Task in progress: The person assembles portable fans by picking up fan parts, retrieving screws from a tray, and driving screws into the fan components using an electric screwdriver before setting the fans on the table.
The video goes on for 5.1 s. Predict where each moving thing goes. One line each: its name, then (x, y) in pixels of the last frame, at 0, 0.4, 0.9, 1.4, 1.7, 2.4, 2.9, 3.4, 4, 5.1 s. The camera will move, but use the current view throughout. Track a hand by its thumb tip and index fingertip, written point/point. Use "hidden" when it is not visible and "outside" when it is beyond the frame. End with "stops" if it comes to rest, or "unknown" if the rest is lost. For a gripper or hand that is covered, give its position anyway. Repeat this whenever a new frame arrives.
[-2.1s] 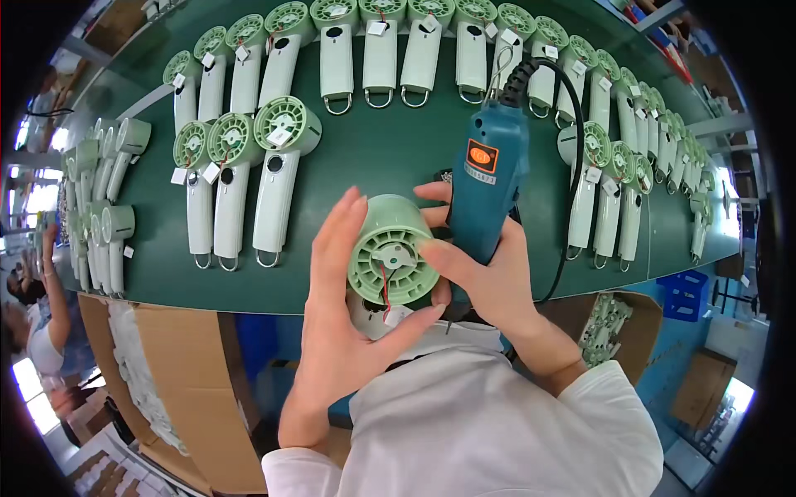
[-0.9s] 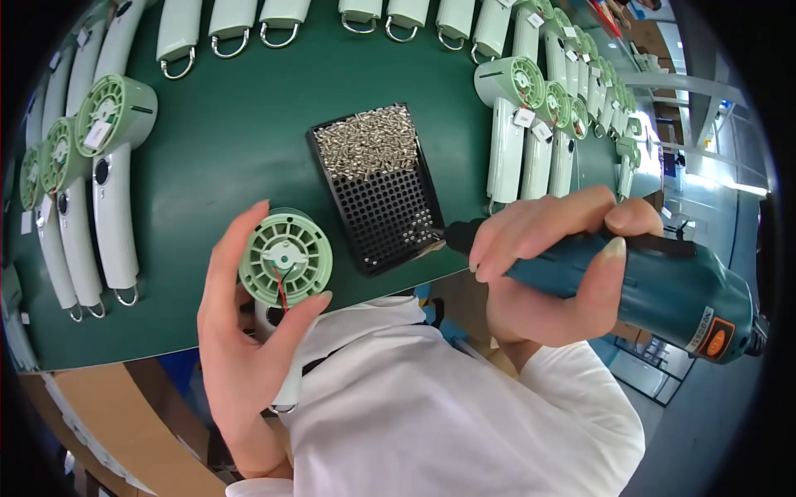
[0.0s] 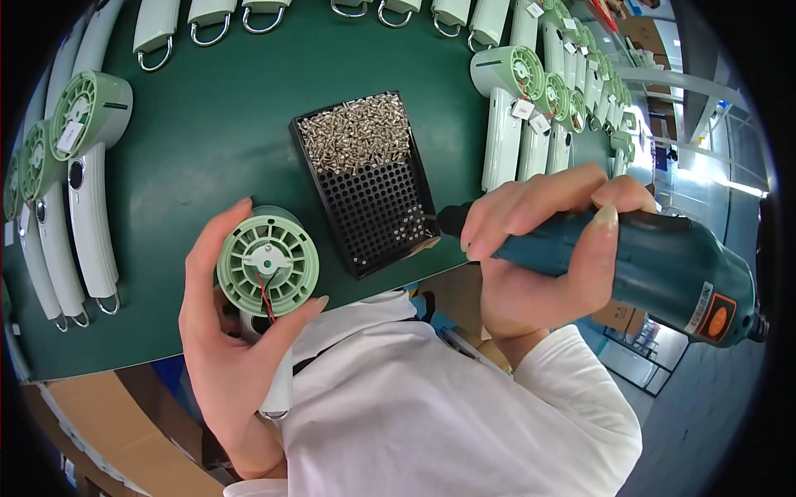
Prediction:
teal electric screwdriver: (609, 263) (612, 264) (613, 281) (582, 374) (525, 405) (366, 388) (264, 434) (587, 368) (608, 280) (520, 426)
mint green handheld fan: (267, 296) (268, 295) (269, 297) (282, 300) (287, 302) (287, 302) (286, 301) (285, 300) (291, 295) (296, 296)
left hand: (305, 311)/(242, 209) (311, 301)/(245, 209) (308, 303)/(246, 209) (318, 296)/(266, 220) (323, 296)/(272, 215) (324, 298)/(269, 212) (320, 301)/(270, 213) (315, 294)/(264, 211) (327, 297)/(265, 204) (321, 291)/(273, 203)
right hand: (616, 225)/(600, 171) (621, 224)/(605, 170) (583, 241)/(576, 190) unknown

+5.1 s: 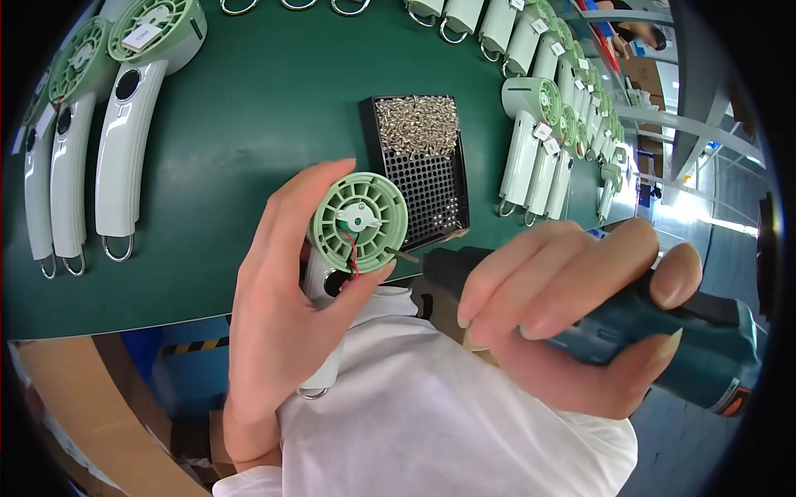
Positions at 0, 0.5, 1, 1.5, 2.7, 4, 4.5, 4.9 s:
teal electric screwdriver: (603, 323) (580, 337) (609, 333) (595, 304) (553, 379) (628, 266) (619, 257) (622, 266)
mint green handheld fan: (343, 263) (349, 267) (340, 264) (328, 263) (358, 260) (292, 160) (234, 163) (233, 144)
left hand: (363, 264)/(341, 167) (356, 270)/(343, 169) (362, 266)/(340, 167) (356, 265)/(333, 169) (360, 268)/(347, 166) (337, 165)/(294, 86) (300, 217)/(216, 150) (289, 194)/(245, 175)
right hand: (660, 388)/(676, 284) (582, 398)/(623, 289) (663, 392)/(681, 313) (589, 297)/(589, 249) outside/(748, 309) (659, 252)/(653, 198) (608, 227)/(607, 193) (597, 239)/(597, 207)

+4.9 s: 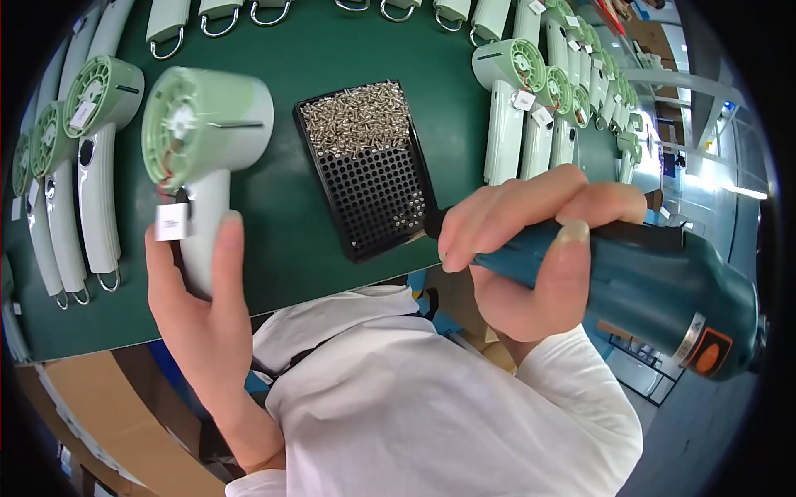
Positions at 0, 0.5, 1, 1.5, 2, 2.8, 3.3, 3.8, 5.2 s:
teal electric screwdriver: (609, 276) (589, 331) (520, 374) (476, 417) (503, 427) (605, 199) (598, 175) (591, 169) (613, 241)
mint green handheld fan: (205, 168) (223, 154) (218, 159) (217, 162) (222, 152) hidden (20, 236) (24, 250) (24, 250)
left hand: (227, 219)/(195, 206) (256, 181)/(281, 162) (251, 182)/(279, 160) (257, 183)/(282, 162) (258, 184)/(286, 165) unknown
right hand: (571, 237)/(568, 192) (668, 372)/(675, 292) (618, 440)/(639, 336) outside/(556, 384) (525, 481)/(581, 385) (585, 150)/(583, 142) (563, 128)/(565, 119) (553, 123)/(559, 115) (599, 214)/(589, 151)

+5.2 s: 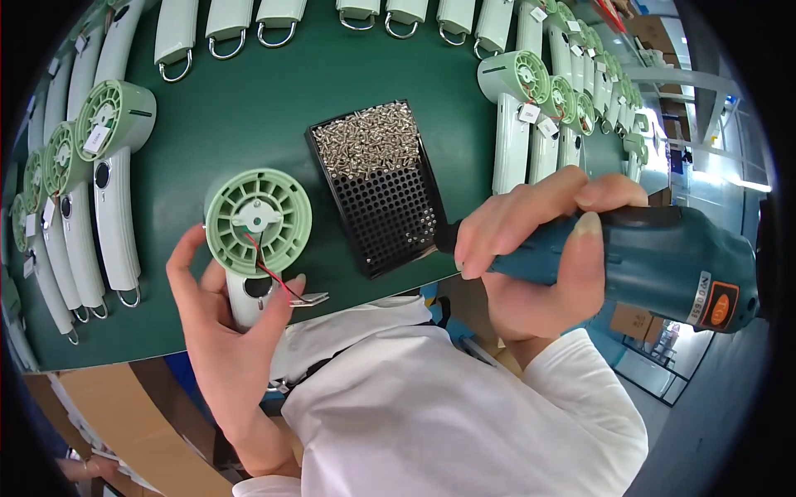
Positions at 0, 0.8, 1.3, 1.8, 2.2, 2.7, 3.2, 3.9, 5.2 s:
teal electric screwdriver: (609, 258) (596, 355) (560, 373) (569, 366) (589, 310) (540, 345) (503, 380) (412, 410) (551, 401)
mint green handheld fan: (255, 258) (224, 207) (221, 211) (219, 213) (242, 280) (258, 288) (282, 295) (308, 299) (302, 293)
left hand: (287, 286)/(209, 224) (216, 199)/(280, 175) (213, 204)/(280, 183) (197, 217)/(285, 186) (260, 302)/(217, 271) (279, 301)/(207, 225) (302, 308)/(241, 218) (317, 318)/(280, 229) (330, 312)/(274, 218)
right hand: (596, 233)/(587, 172) (674, 386)/(681, 318) (641, 403)/(634, 340) (650, 411)/(651, 351) (621, 299)/(617, 237) (534, 342)/(537, 272) (517, 406)/(528, 315) unknown

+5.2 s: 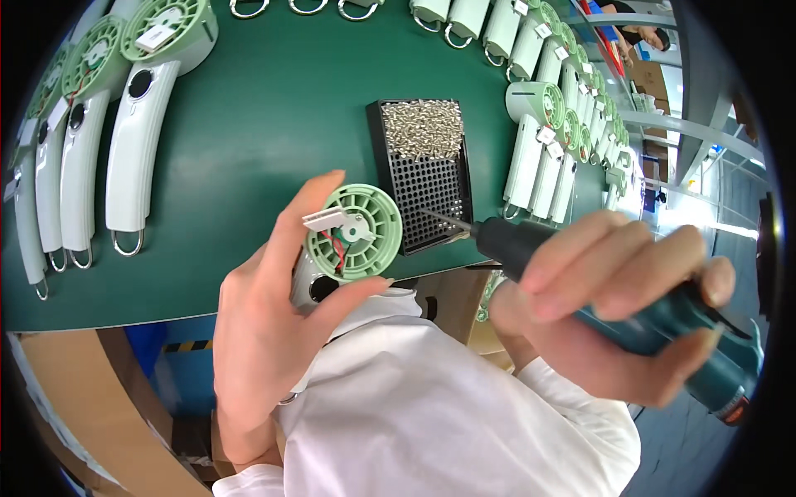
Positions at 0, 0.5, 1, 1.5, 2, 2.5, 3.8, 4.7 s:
teal electric screwdriver: (628, 308) (611, 276) (605, 280) (617, 286) (601, 328) (566, 357) (617, 272) (597, 336)
mint green handheld fan: (337, 263) (329, 264) (330, 263) (335, 263) (344, 261) (345, 262) (345, 260) (357, 266)
left hand: (361, 287)/(330, 179) (334, 285)/(313, 180) (337, 285)/(309, 175) (343, 283)/(314, 178) (361, 281)/(332, 189) (350, 281)/(335, 203) (360, 283)/(331, 176) (351, 294)/(349, 187)
right hand: (702, 367)/(724, 273) (624, 270)/(621, 222) (610, 269)/(605, 233) (659, 299)/(655, 246) (686, 417)/(695, 276) (568, 435)/(614, 316) (615, 250)/(609, 210) (681, 436)/(732, 321)

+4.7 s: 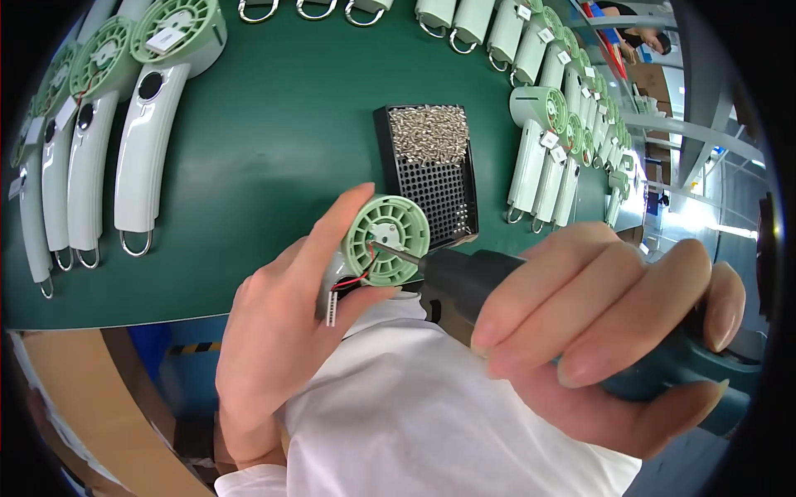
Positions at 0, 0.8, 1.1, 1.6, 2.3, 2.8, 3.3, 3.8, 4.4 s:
teal electric screwdriver: (603, 333) (508, 379) (554, 403) (641, 262) (611, 223) (602, 208) (597, 199) (597, 200) (602, 172)
mint green handheld fan: (367, 267) (374, 258) (369, 260) (302, 196) (224, 134) hidden hidden hidden hidden
left hand: (360, 295)/(360, 189) (351, 298)/(359, 199) (372, 296)/(366, 190) (325, 245)/(276, 193) (241, 123)/(293, 93) unknown
right hand: (685, 430)/(732, 316) (621, 479)/(654, 234) outside/(639, 260) (669, 253)/(664, 221) (584, 175)/(589, 165) (589, 175)/(583, 165) (579, 169)/(576, 159) (572, 170)/(569, 159) (583, 150)/(575, 138)

